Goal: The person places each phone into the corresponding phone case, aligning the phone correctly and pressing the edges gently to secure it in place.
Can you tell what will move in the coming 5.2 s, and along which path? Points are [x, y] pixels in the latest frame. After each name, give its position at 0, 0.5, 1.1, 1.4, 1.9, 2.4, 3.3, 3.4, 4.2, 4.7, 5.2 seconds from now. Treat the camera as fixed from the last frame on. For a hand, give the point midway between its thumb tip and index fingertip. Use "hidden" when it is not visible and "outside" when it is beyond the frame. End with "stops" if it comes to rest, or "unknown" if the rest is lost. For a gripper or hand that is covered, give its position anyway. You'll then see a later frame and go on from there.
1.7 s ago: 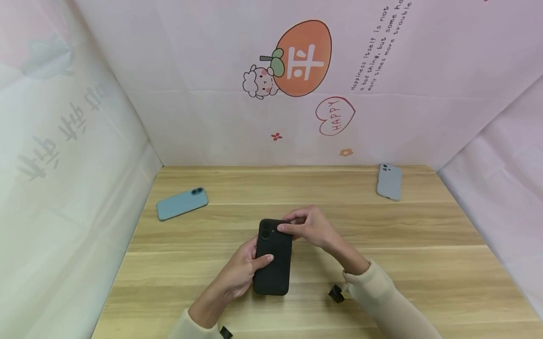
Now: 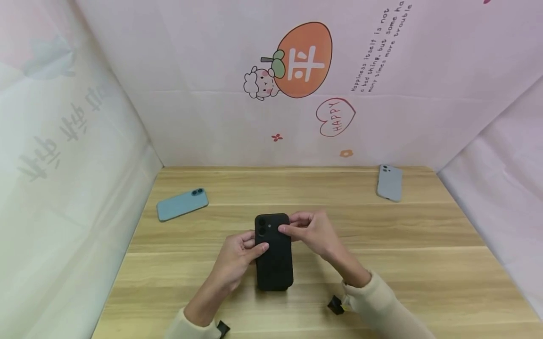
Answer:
black phone in black case: [274, 251] [267, 242] [279, 262] [279, 260] [272, 243] [272, 241] [274, 242] [274, 241] [265, 232] stops
left hand: [274, 239] [266, 230] [275, 241] [275, 241] [263, 228] [261, 226] [262, 227] [261, 226] [253, 220] stops
right hand: [286, 228] [281, 241] [293, 259] [290, 254] [293, 238] [298, 234] [301, 233] [301, 233] [288, 244] stops

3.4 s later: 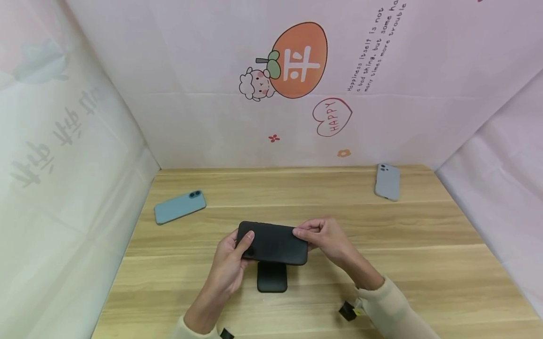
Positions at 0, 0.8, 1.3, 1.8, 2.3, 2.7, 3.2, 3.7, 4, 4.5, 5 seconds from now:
black phone in black case: [272, 243] [263, 233] [262, 234] [262, 235] [267, 251] [267, 263] [252, 254] [236, 256] stops
left hand: [259, 228] [250, 222] [249, 223] [249, 224] [259, 232] [262, 242] [249, 240] [231, 250] [228, 252] [229, 250] [226, 247]
right hand: [299, 234] [286, 245] [285, 246] [285, 246] [286, 243] [277, 257] [267, 254] [252, 258] [247, 258] [248, 254] [248, 259]

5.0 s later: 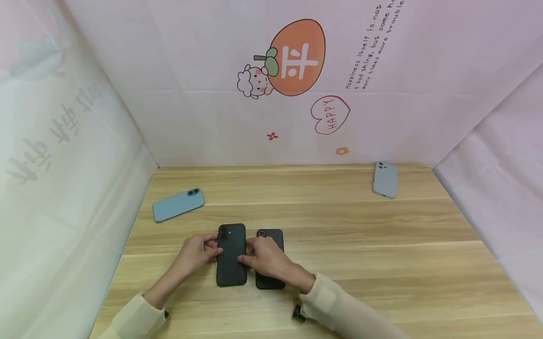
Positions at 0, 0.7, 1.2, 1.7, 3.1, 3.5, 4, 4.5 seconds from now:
pale blue-gray phone case: [385, 180] [385, 180] [385, 180] [385, 180] [385, 183] [382, 187] [379, 188] [372, 188]
left hand: [225, 245] [225, 245] [221, 235] [196, 211] [192, 200] [188, 206] [188, 204] [182, 194]
right hand: [246, 256] [244, 252] [259, 228] [339, 188] [394, 191] [393, 192] [386, 187] [376, 185]

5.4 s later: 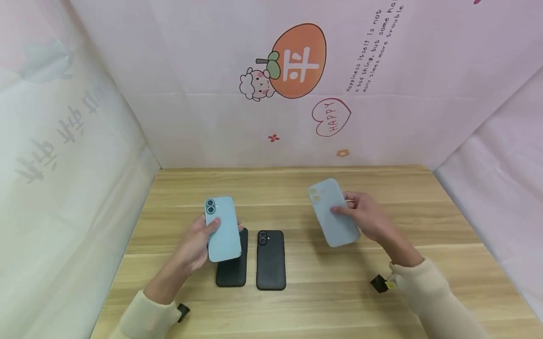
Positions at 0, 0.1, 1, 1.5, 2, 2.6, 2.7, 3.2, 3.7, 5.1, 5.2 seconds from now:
light blue phone: [223, 229] [227, 232] [248, 237] [256, 238] [259, 240] [268, 240] [268, 240] [266, 239] [268, 243] [274, 251] [274, 251]
pale blue-gray phone case: [333, 213] [329, 215] [307, 223] [295, 226] [282, 226] [267, 232] [268, 232] [265, 233] [267, 243] [274, 250] [273, 250]
left hand: [226, 211] [231, 213] [252, 217] [260, 219] [264, 218] [269, 217] [270, 217] [268, 219] [274, 225] [282, 234] [281, 234]
right hand: [336, 206] [333, 208] [312, 215] [299, 217] [288, 219] [274, 223] [273, 224] [276, 222] [287, 203] [274, 214] [274, 214]

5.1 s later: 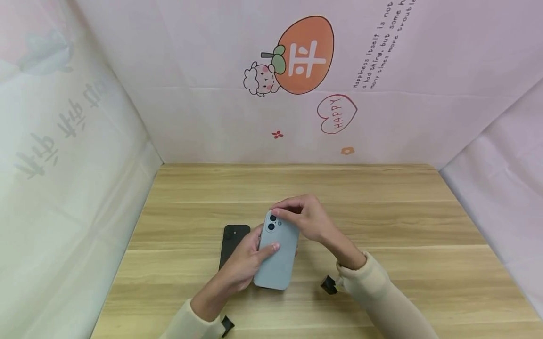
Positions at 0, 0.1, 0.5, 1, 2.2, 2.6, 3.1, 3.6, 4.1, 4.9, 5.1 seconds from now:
light blue phone: [277, 250] [277, 250] [272, 245] [271, 247] [275, 253] [277, 258] [276, 254] [269, 243] [274, 246] [265, 230] [269, 235]
pale blue-gray phone case: [277, 250] [277, 250] [272, 245] [271, 247] [275, 253] [277, 258] [276, 254] [269, 243] [274, 246] [265, 230] [269, 235]
left hand: [285, 233] [284, 232] [279, 229] [277, 230] [282, 234] [286, 239] [285, 236] [275, 225] [275, 232] [261, 218] [264, 224]
right hand: [277, 213] [277, 212] [282, 214] [285, 216] [278, 216] [273, 221] [273, 219] [284, 213] [287, 216] [281, 229] [283, 234]

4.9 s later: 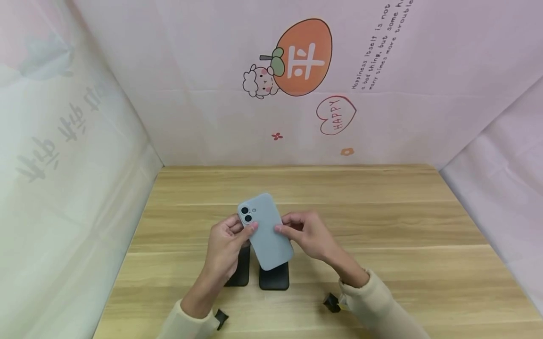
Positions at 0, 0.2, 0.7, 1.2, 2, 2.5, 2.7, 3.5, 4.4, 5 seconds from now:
light blue phone: [266, 232] [269, 237] [283, 263] [276, 243] [272, 240] [273, 242] [274, 242] [268, 235] [268, 235] [270, 249]
pale blue-gray phone case: [266, 232] [269, 237] [283, 263] [276, 243] [272, 240] [273, 242] [274, 242] [268, 235] [268, 235] [270, 249]
left hand: [261, 220] [265, 225] [279, 249] [270, 232] [264, 229] [266, 229] [266, 230] [261, 225] [258, 223] [264, 234]
right hand: [281, 231] [284, 235] [289, 254] [291, 230] [299, 228] [301, 230] [301, 230] [296, 241] stops

